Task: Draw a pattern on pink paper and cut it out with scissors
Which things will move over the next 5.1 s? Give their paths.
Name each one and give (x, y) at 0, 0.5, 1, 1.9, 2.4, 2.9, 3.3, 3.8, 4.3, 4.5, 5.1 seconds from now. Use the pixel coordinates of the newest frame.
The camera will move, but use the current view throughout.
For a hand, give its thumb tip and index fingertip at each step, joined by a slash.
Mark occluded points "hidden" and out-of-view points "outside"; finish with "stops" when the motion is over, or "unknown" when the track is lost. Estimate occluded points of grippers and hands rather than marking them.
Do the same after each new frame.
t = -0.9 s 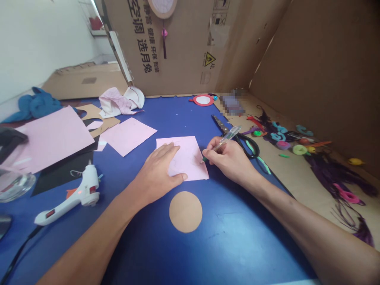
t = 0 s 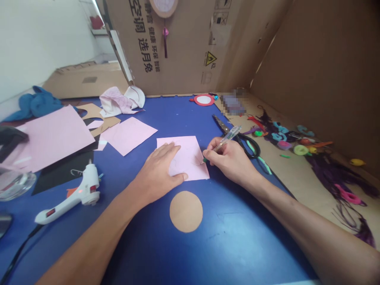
right hand: (205, 154)/(210, 157) (205, 153)/(210, 157) (205, 153)/(210, 156) (206, 153)/(210, 157) (202, 150)/(209, 155) (197, 153)/(203, 157) (195, 153)/(205, 156) (200, 150)/(207, 155) (200, 146)/(207, 153) (199, 149)/(205, 155) (195, 150)/(203, 155)

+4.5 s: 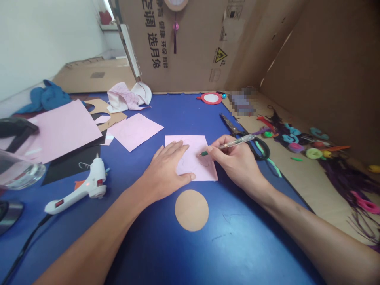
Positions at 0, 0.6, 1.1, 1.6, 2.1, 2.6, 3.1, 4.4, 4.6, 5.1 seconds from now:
clear pen with green grip: (227, 145) (224, 147) (223, 147) (224, 147) (224, 147) (227, 145) (225, 148) (222, 152) stops
right hand: (206, 147)/(213, 154) (203, 148)/(210, 154) (204, 148)/(210, 153) (204, 148)/(211, 154) (205, 147)/(211, 154) (208, 146)/(213, 152) (203, 151)/(211, 157) (200, 156)/(209, 159) (199, 157)/(208, 160) (199, 157)/(206, 161)

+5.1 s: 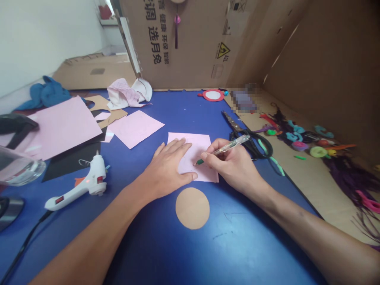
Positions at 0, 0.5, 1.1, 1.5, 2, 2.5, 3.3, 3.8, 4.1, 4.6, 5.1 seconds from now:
clear pen with green grip: (222, 150) (222, 151) (223, 150) (230, 144) (224, 149) (223, 150) (225, 148) (230, 145) (227, 147) stops
right hand: (200, 155)/(208, 159) (201, 155)/(207, 158) (202, 154)/(209, 158) (211, 146)/(216, 152) (201, 154)/(210, 157) (201, 153)/(209, 157) (203, 153)/(211, 157) (208, 146)/(216, 153) (206, 150)/(212, 155) stops

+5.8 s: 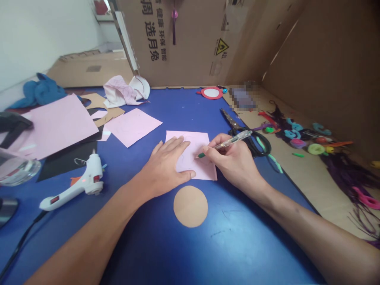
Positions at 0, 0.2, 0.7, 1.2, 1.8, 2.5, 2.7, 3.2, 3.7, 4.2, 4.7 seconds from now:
clear pen with green grip: (223, 145) (225, 143) (226, 143) (227, 143) (225, 143) (231, 141) (225, 145) (222, 149) (224, 146) (222, 147) (241, 134)
right hand: (203, 148)/(209, 153) (205, 146)/(211, 151) (205, 146)/(212, 152) (207, 144)/(213, 151) (206, 146)/(212, 151) (208, 142)/(215, 148) (203, 148)/(210, 153) (199, 153)/(206, 157) (202, 150)/(207, 155) (199, 152)/(207, 156) (217, 129)/(218, 137)

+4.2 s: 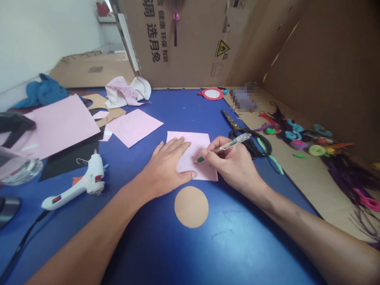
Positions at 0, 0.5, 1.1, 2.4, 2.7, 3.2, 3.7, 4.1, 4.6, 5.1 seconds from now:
pink paper square with pen drawing: (190, 155) (190, 155) (190, 154) (190, 149) (189, 149) (196, 124) (189, 127) (187, 128) (192, 133) (196, 134)
clear pen with green grip: (223, 148) (242, 135) (247, 134) (220, 158) (220, 156) (242, 142) (254, 138) (260, 132) stops
left hand: (191, 172)/(191, 144) (192, 173)/(191, 144) (179, 152)/(175, 131) (185, 160)/(176, 138) (185, 160)/(177, 138) (182, 150)/(173, 130) (167, 130)/(171, 129) (170, 133)/(172, 131) (179, 140)/(180, 135) (184, 145)/(184, 140)
right hand: (201, 152)/(208, 156) (218, 130)/(219, 138) (229, 128)/(225, 133) (222, 161)/(216, 154) (223, 161)/(216, 153) (224, 140)/(231, 131) (227, 135)/(241, 125) (235, 124)/(247, 118) stops

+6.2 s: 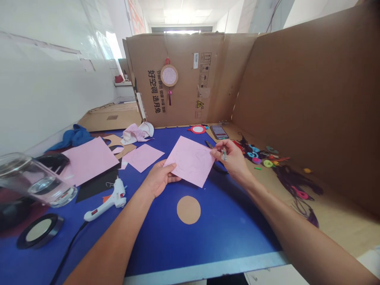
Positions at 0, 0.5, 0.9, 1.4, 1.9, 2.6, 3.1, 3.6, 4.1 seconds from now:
pink paper square with pen drawing: (190, 160) (192, 161) (196, 164) (198, 168) stops
left hand: (178, 165)/(178, 162) (178, 165)/(179, 163) (182, 170)/(184, 167) (186, 172)/(187, 171) stops

